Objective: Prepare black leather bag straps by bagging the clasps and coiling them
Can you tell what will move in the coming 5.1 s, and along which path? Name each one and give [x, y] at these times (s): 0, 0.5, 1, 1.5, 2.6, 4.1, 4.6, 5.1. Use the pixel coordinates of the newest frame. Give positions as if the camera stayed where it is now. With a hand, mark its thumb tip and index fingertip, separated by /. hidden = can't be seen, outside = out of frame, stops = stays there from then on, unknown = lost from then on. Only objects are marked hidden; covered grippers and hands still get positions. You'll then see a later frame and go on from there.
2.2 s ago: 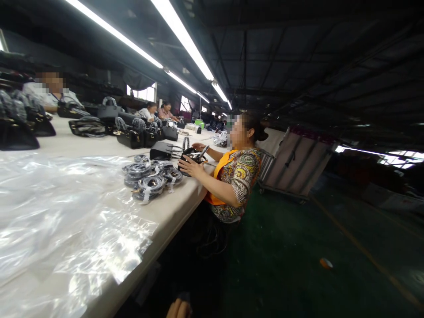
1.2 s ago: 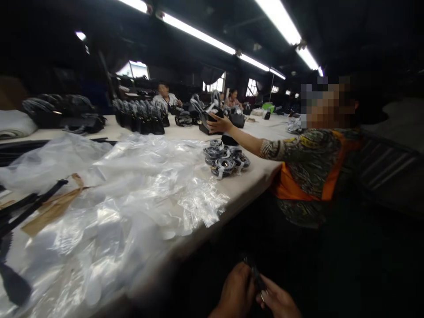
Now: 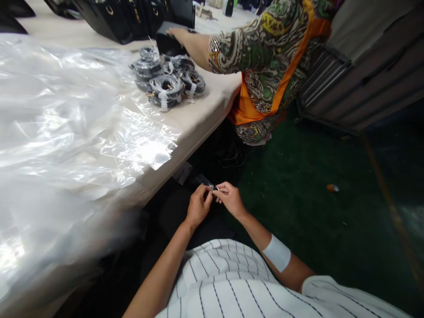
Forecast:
black leather strap in clear plastic sleeve: [209, 185] [207, 185] [207, 178] [213, 193] [210, 190] [193, 190] [192, 183] [190, 174]
left hand: [212, 191]/[213, 194] [207, 187]/[208, 190] [213, 193]/[216, 194] [209, 189]/[211, 192] [212, 189]/[212, 192] [190, 182]/[191, 188] unknown
right hand: [213, 191]/[217, 189] [213, 189]/[209, 197] [214, 193]/[213, 197] [215, 197]/[215, 200] [218, 202]/[218, 204] [210, 199]/[211, 199] unknown

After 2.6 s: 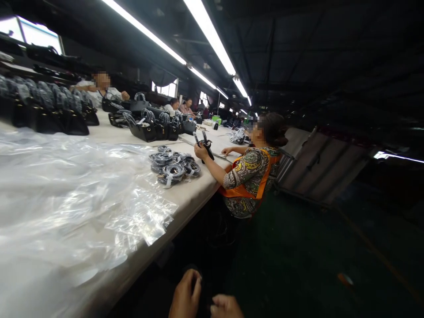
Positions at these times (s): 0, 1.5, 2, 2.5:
black leather strap in clear plastic sleeve: [196, 277] [179, 275] [180, 263] [181, 251]
left hand: [199, 274]/[199, 281] [179, 262]/[177, 272] unknown
right hand: [205, 295]/[205, 302] [198, 287]/[198, 288] unknown

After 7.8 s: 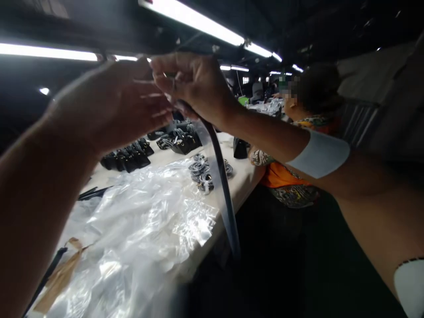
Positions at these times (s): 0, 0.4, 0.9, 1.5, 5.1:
black leather strap in clear plastic sleeve: [219, 163] [194, 193] [129, 233] [149, 217] [178, 292]
right hand: [153, 77]/[150, 62] [141, 126]/[138, 105] [111, 202]/[112, 192] [143, 219]/[144, 224] unknown

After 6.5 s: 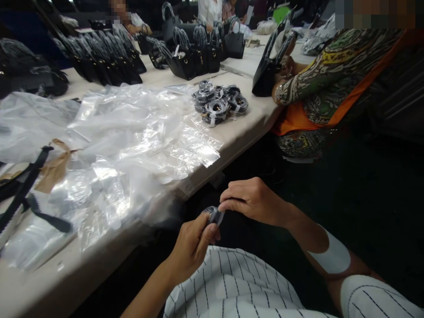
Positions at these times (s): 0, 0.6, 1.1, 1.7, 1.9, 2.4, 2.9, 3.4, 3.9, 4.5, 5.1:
black leather strap in clear plastic sleeve: [214, 216] [184, 165] [215, 191] [204, 195] [187, 169] [182, 173] [203, 173] [221, 195] [180, 185] [82, 188] [58, 187]
left hand: [214, 226]/[219, 235] [181, 166]/[190, 149] [211, 209]/[217, 207] [192, 198]/[217, 191] [169, 168]/[192, 154] [176, 159]/[180, 147] [208, 184]/[212, 183] [208, 190]/[234, 200] [160, 174]/[186, 182] [13, 191]/[56, 171] [56, 193]/[66, 181]
right hand: [220, 206]/[220, 205] [211, 203]/[202, 200] [234, 191]/[231, 178] [219, 178]/[211, 189] [206, 197]/[199, 186] [204, 223]/[200, 219] [221, 196]/[218, 183] [231, 166]/[237, 182] [198, 168]/[195, 177] [132, 179]/[135, 183] [75, 212]/[110, 182]

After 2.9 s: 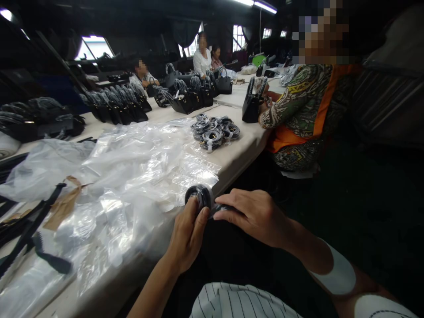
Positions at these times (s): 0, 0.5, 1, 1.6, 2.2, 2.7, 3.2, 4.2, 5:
black leather strap in clear plastic sleeve: [201, 199] [216, 218] [181, 212] [98, 221] [74, 222] [69, 229] [69, 220] [110, 216] [120, 226]
left hand: [206, 209]/[210, 208] [205, 214]/[228, 222] [164, 203]/[186, 209] [46, 227]/[82, 207] [73, 228]/[83, 216] [32, 234]/[46, 221] [57, 222]/[74, 211] [89, 220]/[105, 211] [86, 234]/[121, 225]
right hand: [217, 219]/[214, 207] [222, 192]/[231, 204] [197, 194]/[194, 203] [139, 209]/[140, 213] [87, 246]/[117, 214] [100, 251]/[112, 234] [97, 243]/[106, 244] [135, 227]/[134, 233] [153, 219]/[150, 226]

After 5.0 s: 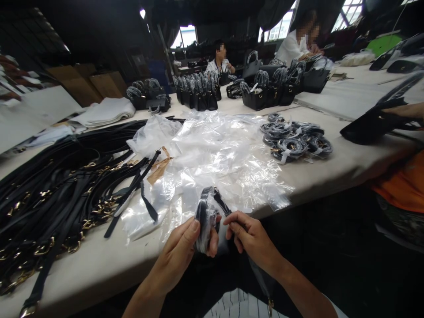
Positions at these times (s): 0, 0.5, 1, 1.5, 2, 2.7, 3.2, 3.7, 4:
black leather strap in clear plastic sleeve: [209, 216] [199, 220] [190, 198] [207, 206] [219, 210] [226, 235] [206, 217] [190, 209] [190, 207]
left hand: [199, 220]/[218, 221] [181, 214]/[204, 212] [189, 197]/[195, 189] [210, 208]/[214, 203] [216, 220]/[222, 220] [211, 225]/[234, 230] [187, 202]/[207, 207] [169, 198]/[193, 197] [168, 203]/[193, 198]
right hand: [230, 220]/[224, 224] [236, 223]/[231, 227] [216, 241]/[211, 244] [224, 227]/[212, 231] [221, 214]/[217, 221] [230, 196]/[229, 182] [222, 192]/[209, 194] [204, 204]/[196, 188] [200, 196]/[193, 187]

